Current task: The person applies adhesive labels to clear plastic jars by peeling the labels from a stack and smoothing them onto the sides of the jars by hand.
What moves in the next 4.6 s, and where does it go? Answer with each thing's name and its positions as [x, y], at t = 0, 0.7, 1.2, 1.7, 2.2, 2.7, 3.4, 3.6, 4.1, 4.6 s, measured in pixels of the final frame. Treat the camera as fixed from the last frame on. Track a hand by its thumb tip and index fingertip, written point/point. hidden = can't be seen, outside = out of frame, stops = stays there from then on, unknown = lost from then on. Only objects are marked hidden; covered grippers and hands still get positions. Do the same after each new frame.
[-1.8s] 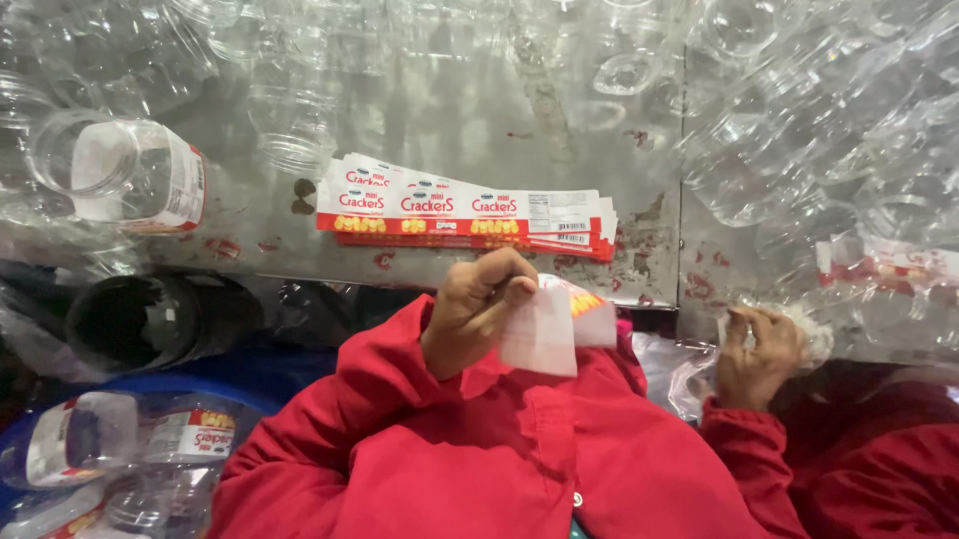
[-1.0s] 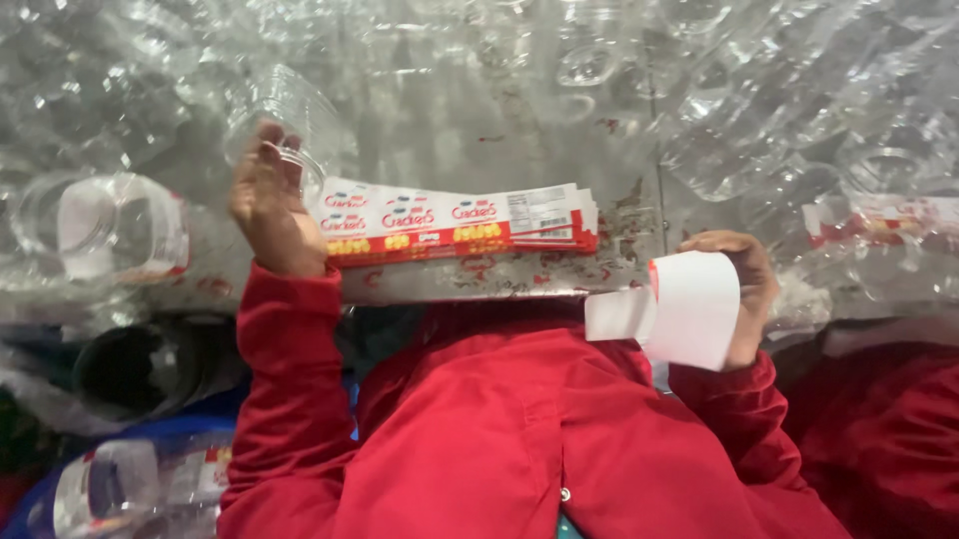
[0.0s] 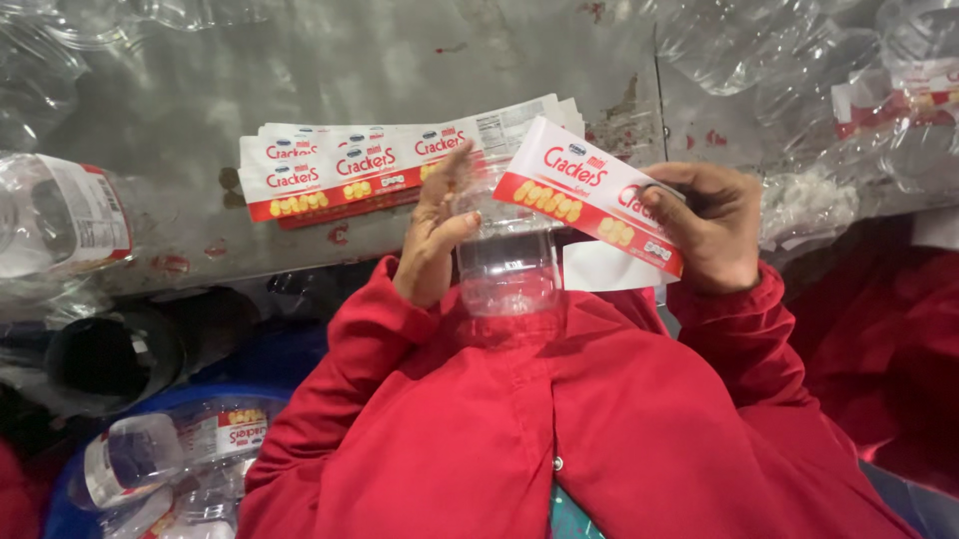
clear plastic jar: [506, 247] [530, 246] [527, 254] [526, 206] [557, 219] [561, 224] [520, 261] [273, 164] [31, 144] [24, 142]
red and white crackers label: [592, 195] [559, 259] [544, 225] [550, 222] [562, 214] [575, 222] [553, 257] [301, 155] [60, 136] [78, 150]
left hand: [472, 227]/[469, 150] [491, 255]/[506, 165] [475, 219]/[485, 178] [466, 211]/[468, 188] [530, 271]/[496, 246] [542, 289]/[512, 263] [529, 311]/[489, 297] [350, 208]/[351, 209] [117, 144]/[62, 126] [463, 182]/[458, 120]
right hand: [646, 194]/[642, 180] [603, 251]/[588, 237] [567, 268]/[571, 209] [541, 269]/[551, 274] [565, 253]/[561, 215] [583, 218]/[578, 172] [592, 170]/[606, 127] [591, 166]/[600, 131] [597, 162]/[604, 130] [597, 164]/[605, 137]

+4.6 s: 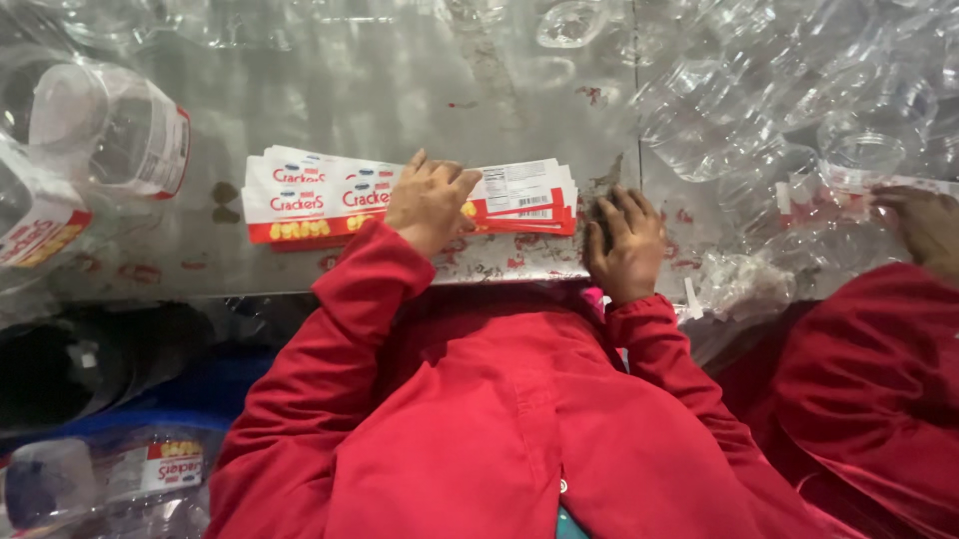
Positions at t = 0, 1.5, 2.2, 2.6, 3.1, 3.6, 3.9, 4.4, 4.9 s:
red and white crackers label: [397, 198] [425, 249] [451, 257] [651, 256] [525, 278] [534, 268] [558, 279] [555, 265] [548, 277]
left hand: [472, 225]/[476, 170] [530, 300]/[536, 285] [509, 276]/[510, 249] [476, 298]/[467, 292] [551, 301]/[547, 302] [555, 306]/[562, 290] [562, 318]/[575, 295] [565, 310]/[579, 291] [543, 291]/[552, 271]
right hand: [594, 223]/[603, 201] [536, 287]/[542, 250] [620, 237]/[599, 233] [770, 239]/[767, 252] [584, 295]/[585, 257] [566, 288]/[571, 265] [628, 265]/[617, 279] [596, 299]/[606, 289] [769, 312]/[759, 291]

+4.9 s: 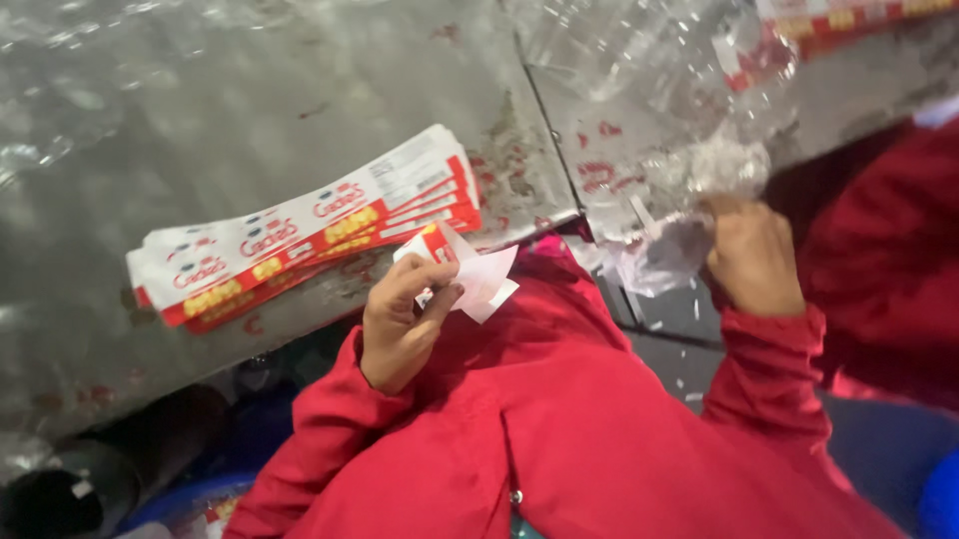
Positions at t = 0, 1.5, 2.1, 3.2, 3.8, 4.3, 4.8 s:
red and white crackers label: [462, 269] [567, 276] [628, 217] [562, 298] [528, 284] [508, 264] [509, 249]
clear plastic jar: hidden outside [282, 94] [288, 109] stops
left hand: [457, 288]/[456, 267] [443, 44]/outside [325, 117]/[301, 93] [502, 284]/[503, 262] [502, 282]/[497, 261] [475, 262]/[470, 258] [457, 255]/[466, 257]
right hand: [718, 223]/[702, 203] [561, 274]/[540, 254] [614, 205]/[600, 196] [542, 275]/[544, 249] [512, 289]/[518, 277] [513, 291]/[507, 285] [512, 292]/[511, 292]

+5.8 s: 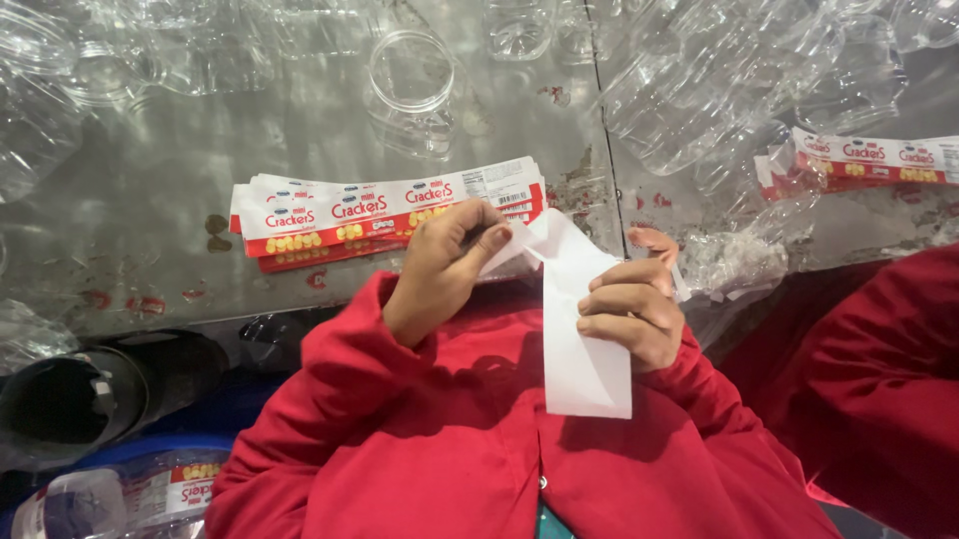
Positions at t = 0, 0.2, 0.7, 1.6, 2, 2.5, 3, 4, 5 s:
red and white crackers label: [577, 307] [584, 317] [577, 317] [560, 310] [685, 328] [646, 292] [528, 283] [527, 309] [552, 208]
clear plastic jar: [412, 91] [412, 91] [412, 91] [412, 91] [400, 76] [517, 294] [503, 294] [508, 296] [535, 177]
left hand: [508, 232]/[504, 238] [510, 239]/[504, 244] [485, 229]/[493, 232] [555, 300]/[538, 235] [416, 108]/[392, 80] [508, 267]/[511, 230] [426, 227]/[497, 212] [480, 282]/[496, 213] [475, 268]/[437, 255]
right hand: [575, 326]/[585, 323] [580, 313]/[595, 316] [735, 241]/[731, 246] [584, 299]/[586, 266] [665, 296]/[664, 262] [667, 260]/[660, 240] [575, 266]/[564, 240] [576, 299]/[567, 289] [544, 296]/[586, 294]

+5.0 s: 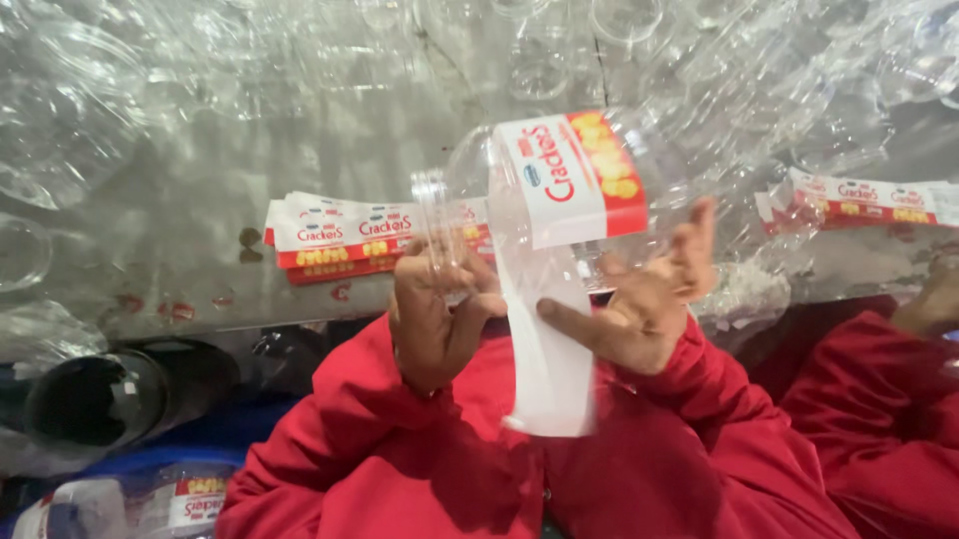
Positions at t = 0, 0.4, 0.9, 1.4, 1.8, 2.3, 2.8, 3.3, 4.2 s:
red and white crackers label: [562, 225] [573, 236] [550, 204] [543, 178] [550, 194] [546, 229] [559, 235] [555, 250] [261, 169]
clear plastic jar: [547, 195] [547, 244] [512, 221] [506, 211] [513, 217] [507, 237] [532, 243] [530, 258] [235, 172]
left hand: [487, 280]/[452, 266] [508, 300]/[480, 293] [519, 288]/[471, 289] [504, 278]/[487, 291] [502, 283]/[481, 296] [506, 286]/[458, 277] [520, 298]/[473, 285] [531, 310]/[482, 291] [271, 207]/[234, 190]
right hand: [552, 308]/[594, 305] [588, 280]/[588, 249] [595, 281]/[622, 223] [567, 280]/[574, 258] [599, 238]/[603, 234] [638, 246]/[660, 203] [573, 282]/[577, 276] [565, 252]/[568, 245] [570, 250]/[581, 220]

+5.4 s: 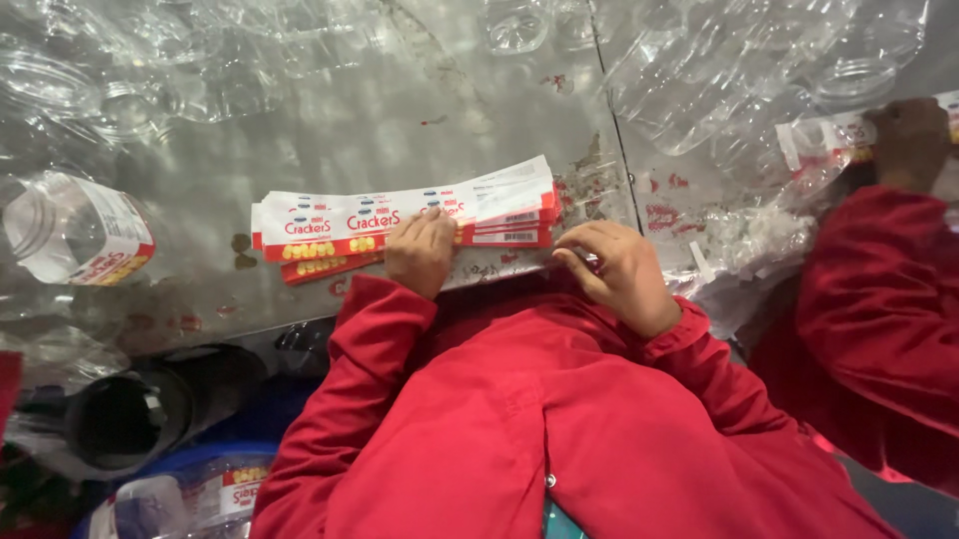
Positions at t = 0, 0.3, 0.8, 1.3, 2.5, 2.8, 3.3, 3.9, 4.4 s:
red and white crackers label: [405, 213] [413, 227] [437, 261] [412, 295] [568, 277] [406, 338] [520, 302] [511, 293] [517, 299]
left hand: [451, 229]/[451, 221] [460, 239]/[454, 239] [529, 285]/[525, 271] [534, 286]/[537, 275] [478, 303]/[477, 302] [333, 249]/[349, 241] [528, 305]/[525, 291] [521, 309]/[518, 289] [527, 320]/[530, 294]
right hand: [557, 254]/[562, 246] [531, 291]/[534, 269] [540, 257]/[536, 230] [541, 262]/[536, 252] [649, 245]/[652, 254] [620, 261]/[616, 244] [546, 276]/[541, 260] [577, 257]/[575, 250] [665, 217]/[652, 234]

